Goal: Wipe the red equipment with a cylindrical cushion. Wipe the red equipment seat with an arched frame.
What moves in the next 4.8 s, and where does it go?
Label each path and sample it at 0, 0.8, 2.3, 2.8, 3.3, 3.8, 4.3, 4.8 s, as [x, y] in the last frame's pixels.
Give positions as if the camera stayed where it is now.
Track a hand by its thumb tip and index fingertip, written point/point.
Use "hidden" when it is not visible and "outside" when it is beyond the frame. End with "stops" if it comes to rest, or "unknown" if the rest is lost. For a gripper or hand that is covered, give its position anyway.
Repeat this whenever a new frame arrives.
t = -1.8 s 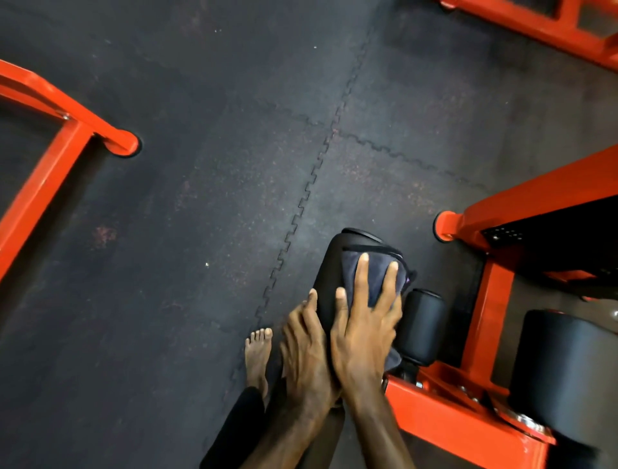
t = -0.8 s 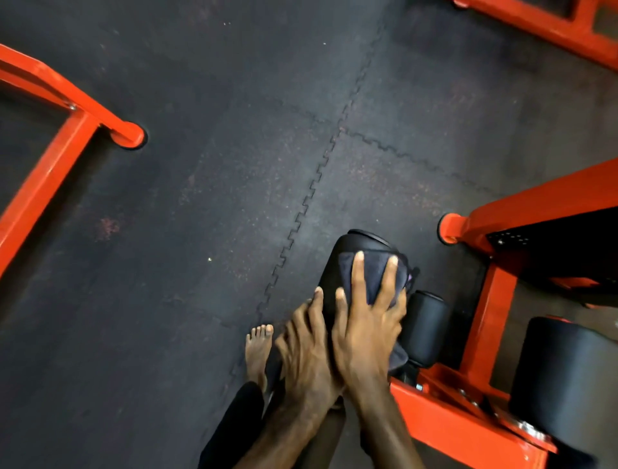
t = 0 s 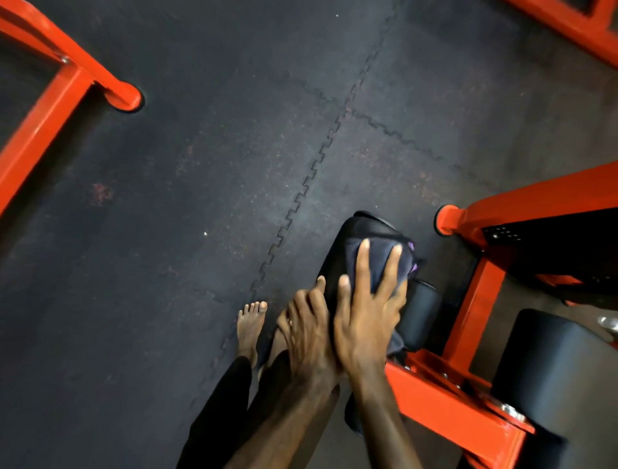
dark blue cloth with purple trim: [379, 271] [399, 227] [366, 307] [420, 139] outside hidden outside outside
left hand: [307, 317]/[293, 297] [365, 331]/[317, 267] [280, 345]/[305, 276] outside outside unknown
right hand: [346, 279]/[366, 248] [374, 226]/[394, 203] [330, 343]/[335, 287] [466, 76]/[470, 96] outside unknown

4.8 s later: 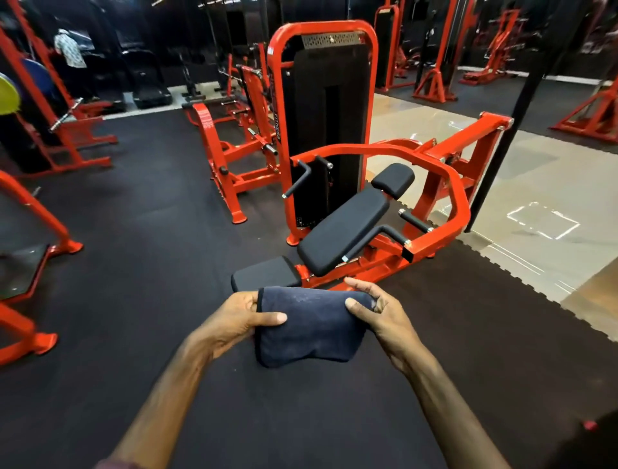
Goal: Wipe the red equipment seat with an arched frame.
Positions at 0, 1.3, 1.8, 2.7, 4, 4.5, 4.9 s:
dark blue cloth with purple trim: [311, 325] [275, 256] [257, 271] [251, 271] [252, 280] [263, 279] [273, 276]
left hand: [283, 323]/[287, 303] [233, 267]/[231, 260] [240, 281]/[233, 268] [244, 290]/[231, 271] [231, 282]/[230, 274] [249, 284]/[233, 273] [252, 286]/[233, 273]
right hand: [342, 307]/[342, 284] [263, 252]/[264, 251] [250, 264]/[245, 258] [240, 270]/[245, 261] [243, 274]/[250, 265] [253, 278]/[258, 268] [262, 273]/[269, 264]

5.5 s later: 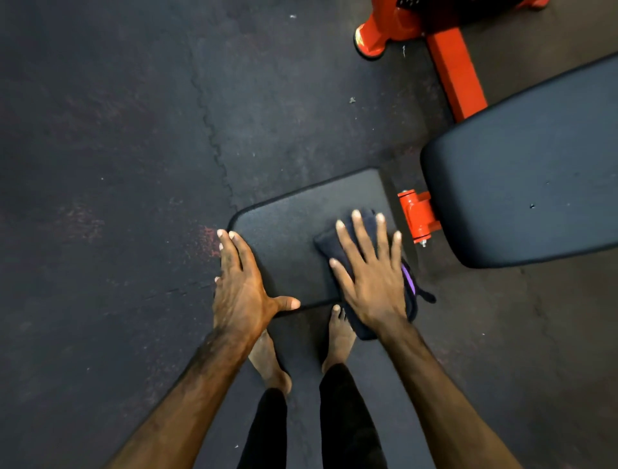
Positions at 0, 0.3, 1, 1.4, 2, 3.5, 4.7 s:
dark blue cloth with purple trim: [369, 271] [378, 229] [363, 247] [335, 217] [337, 205] [253, 257] hidden
left hand: [304, 303]/[231, 233] [303, 302]/[230, 232] [302, 300]/[228, 232] [301, 300]/[227, 232] [296, 295]/[221, 230] [236, 358]/[226, 340] [277, 269]/[294, 238]
right hand: [345, 260]/[359, 225] [361, 198]/[387, 176] [335, 231]/[343, 194] [308, 213]/[310, 180] [301, 172]/[321, 183] [232, 316]/[239, 292] unknown

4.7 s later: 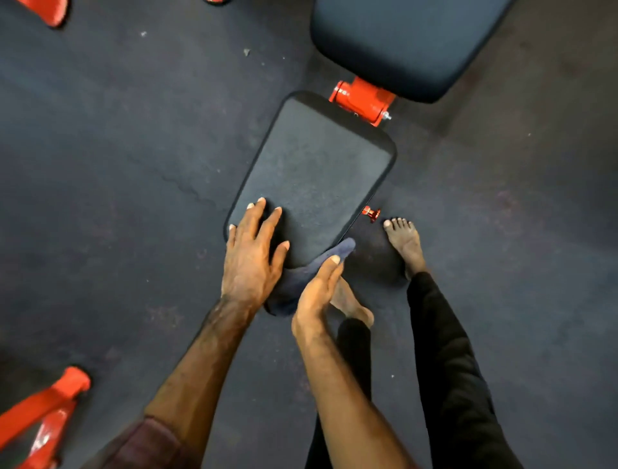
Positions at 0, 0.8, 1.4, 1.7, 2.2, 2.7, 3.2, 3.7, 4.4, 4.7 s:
dark blue cloth with purple trim: hidden [342, 228] [372, 178] [374, 140] [360, 128] [328, 102] hidden hidden hidden hidden
left hand: [282, 242]/[274, 210] [282, 228]/[263, 190] [294, 179]/[254, 145] [290, 174]/[256, 147] [287, 168]/[256, 144] [283, 161]/[254, 136] outside unknown

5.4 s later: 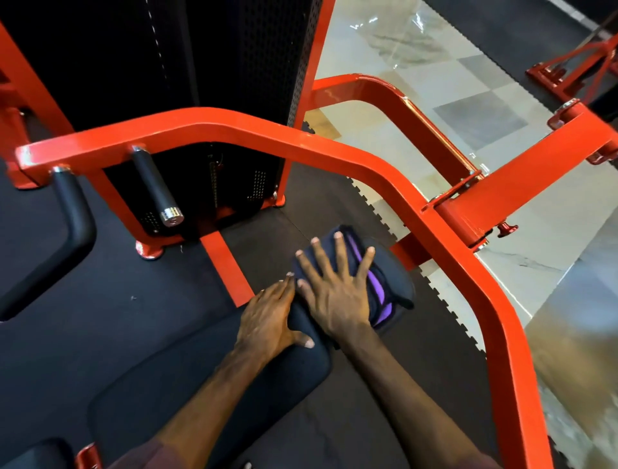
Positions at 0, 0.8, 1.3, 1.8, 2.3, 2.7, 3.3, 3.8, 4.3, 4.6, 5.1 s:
dark blue cloth with purple trim: [350, 280] [354, 265] [362, 262] [387, 284] [380, 312] [355, 350] [383, 318] [376, 325] [319, 255] [304, 287] [272, 341]
left hand: [316, 341]/[294, 275] [315, 336]/[294, 275] [317, 337]/[294, 274] [317, 338]/[294, 274] [317, 341]/[293, 275] [315, 342]/[292, 275] [314, 344]/[291, 276] [314, 343]/[290, 276] [304, 336]/[271, 278] [263, 342]/[235, 299] [225, 362]/[209, 320]
right hand: [304, 282]/[305, 252] [293, 258]/[313, 259] [317, 253]/[335, 244] [381, 239]/[383, 244] [410, 287]/[422, 285] [389, 322]/[402, 319] [372, 338]/[364, 307] [349, 361]/[344, 349] [296, 283]/[290, 273] [310, 306]/[298, 283] [250, 365]/[254, 323]

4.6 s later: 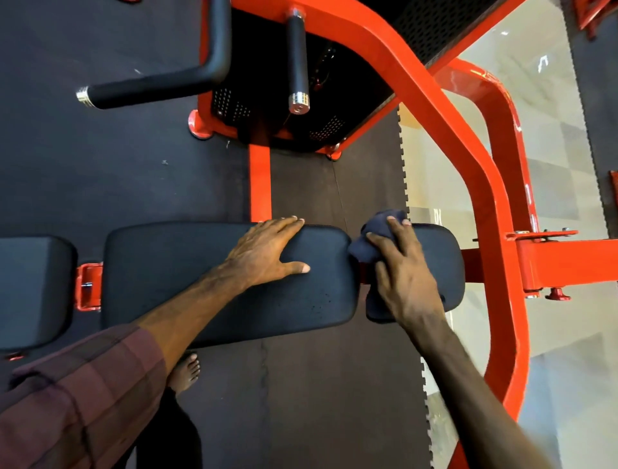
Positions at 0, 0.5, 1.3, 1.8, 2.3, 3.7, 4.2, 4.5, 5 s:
dark blue cloth with purple trim: [379, 240] [315, 269] [316, 279] [298, 296] [299, 289] [262, 278] [246, 282] [248, 299] [216, 308]
left hand: [309, 265]/[300, 215] [263, 263]/[264, 220] [247, 254]/[260, 221] [228, 263]/[248, 227] [220, 258]/[242, 226] [203, 252]/[228, 227] [191, 246]/[217, 223] stops
right hand: [378, 259]/[372, 233] [286, 278]/[308, 245] [291, 264]/[318, 246] [278, 283]/[310, 269] [269, 263]/[299, 246] [233, 264]/[260, 247] [222, 266]/[249, 248] [228, 279]/[257, 266] [197, 296]/[221, 280]

